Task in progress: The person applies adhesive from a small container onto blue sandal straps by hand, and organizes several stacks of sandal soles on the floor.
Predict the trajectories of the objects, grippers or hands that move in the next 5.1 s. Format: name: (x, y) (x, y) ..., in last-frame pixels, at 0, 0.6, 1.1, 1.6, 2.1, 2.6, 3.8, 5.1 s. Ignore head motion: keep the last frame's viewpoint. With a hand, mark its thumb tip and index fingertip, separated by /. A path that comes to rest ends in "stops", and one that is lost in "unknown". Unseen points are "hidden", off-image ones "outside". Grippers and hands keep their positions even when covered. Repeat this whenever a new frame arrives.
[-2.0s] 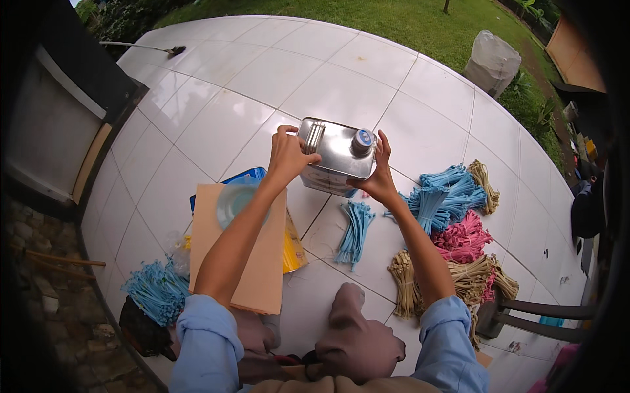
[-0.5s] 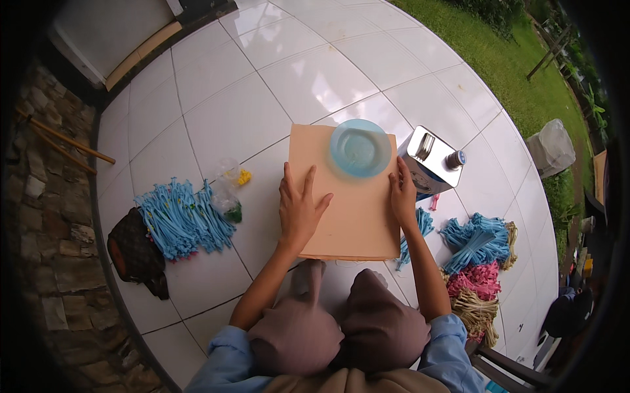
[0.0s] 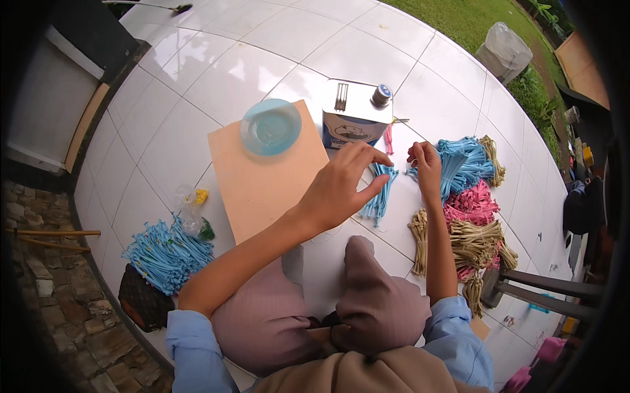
blue sandal strap: hidden hidden (412, 178) (403, 174) (514, 150) (389, 128) (413, 251) (358, 177)
blue sandal strap: hidden hidden (395, 185) (394, 162) (458, 132) (353, 115) (334, 159) (255, 231)
left hand: (383, 180)/(384, 165) (379, 210)/(384, 196) (397, 187)/(401, 191) (406, 177)/(406, 201) (478, 182)/(447, 132) (386, 168)/(381, 152) (376, 147)/(355, 179) (341, 169)/(325, 158)
right hand: (416, 144)/(410, 150) (389, 209)/(393, 204) (397, 195)/(403, 187) (401, 170)/(404, 169) (528, 137)/(501, 116) (387, 192)/(383, 144) (439, 192)/(441, 170) (345, 200)/(374, 139)

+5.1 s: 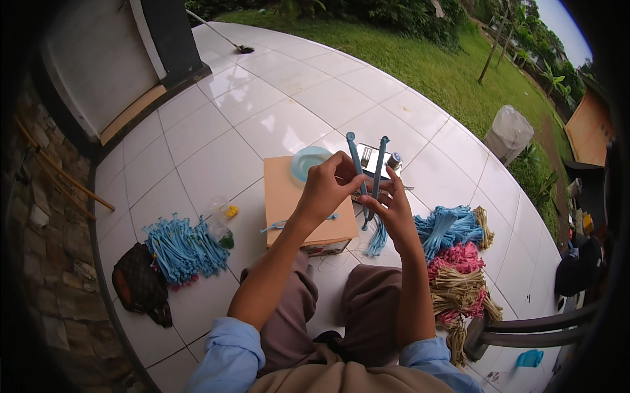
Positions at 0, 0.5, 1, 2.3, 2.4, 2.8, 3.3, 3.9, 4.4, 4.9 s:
blue sandal strap: (370, 187) (359, 188) (362, 185) (361, 192) (373, 193) (377, 182) (356, 184) (352, 191) (348, 184) (347, 188)
left hand: (362, 179)/(354, 172) (324, 182)/(308, 174) (328, 198)/(320, 184) (360, 196)/(354, 194) (343, 197)/(345, 188) (346, 187)/(348, 172) (318, 205)/(324, 197) (303, 177)/(304, 163) (317, 202)/(320, 194) (319, 211)/(325, 193)
right hand: (361, 196)/(381, 172) (370, 178)/(380, 173) (370, 190)/(379, 169) (365, 198)/(362, 192) (377, 193)/(371, 192) (378, 181)/(384, 184) (367, 194)/(355, 180) (362, 201)/(351, 191) (359, 197)/(349, 186) (355, 200)/(348, 188)

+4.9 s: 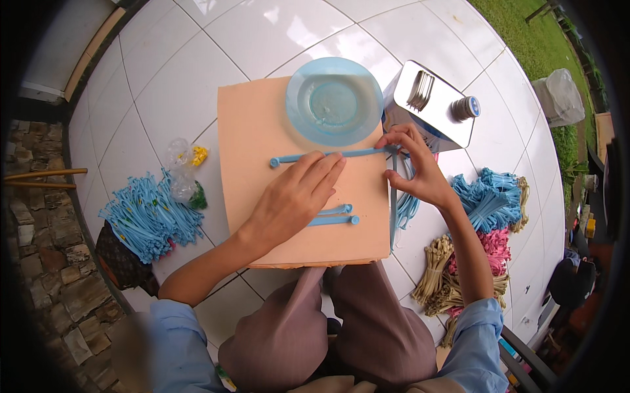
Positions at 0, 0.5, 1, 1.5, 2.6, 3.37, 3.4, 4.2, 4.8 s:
blue sandal strap: (382, 151) (384, 150) (380, 150) (376, 150) (361, 149) (361, 147) (363, 147) (335, 151) (361, 149)
left hand: (325, 190)/(339, 161) (330, 199)/(340, 160) (332, 201)/(336, 156) (329, 194)/(344, 157) (331, 191)/(346, 154) (332, 190)/(346, 155) stops
right hand: (391, 176)/(382, 148) (393, 176)/(398, 149) (384, 181)/(393, 150) (383, 183)/(386, 150) (389, 177)/(374, 156) (392, 173)/(383, 146) (393, 170)/(384, 144) (346, 134)/(340, 122) (375, 175)/(367, 156)

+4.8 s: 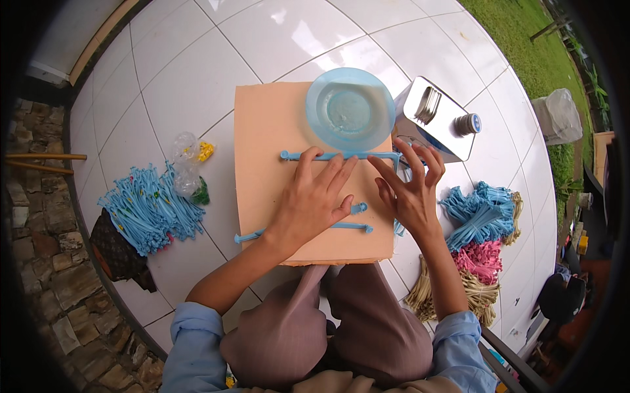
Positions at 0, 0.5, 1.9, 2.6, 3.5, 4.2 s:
blue sandal strap: (370, 155) (375, 154) (165, 181) (221, 171) stops
blue sandal strap: (343, 224) (343, 224) (343, 224) (343, 224) (307, 199) (393, 181)
left hand: (344, 196)/(354, 159) (341, 193)/(353, 158) (176, 205)/(183, 191) (185, 200)/(181, 182) (298, 209)/(290, 209) (381, 207)/(372, 174)
right hand: (380, 181)/(376, 163) (408, 160)/(411, 140) (173, 216)/(173, 183) (200, 208)/(206, 182) (406, 208)/(417, 179) (395, 201)/(427, 168)

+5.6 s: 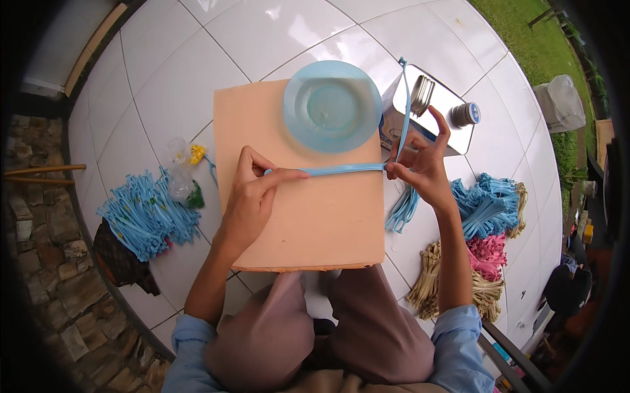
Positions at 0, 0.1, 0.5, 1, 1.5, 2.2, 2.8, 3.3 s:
blue sandal strap: (374, 167) (372, 167) (371, 165) (371, 165) (373, 164) (375, 165) (357, 165) (359, 166)
left hand: (272, 183)/(301, 175) (269, 185)/(299, 175) (278, 185)/(304, 171) (279, 187)/(305, 172) (324, 196)/(346, 166) (310, 196)/(346, 165) (321, 194)/(337, 170) (325, 197)/(337, 173)
right hand: (390, 164)/(428, 109) (389, 162)/(426, 107) (383, 162)/(417, 102) (383, 163)/(412, 104) (382, 163)/(407, 103) (384, 159)/(410, 106) (374, 148)/(334, 122) (398, 155)/(364, 148)

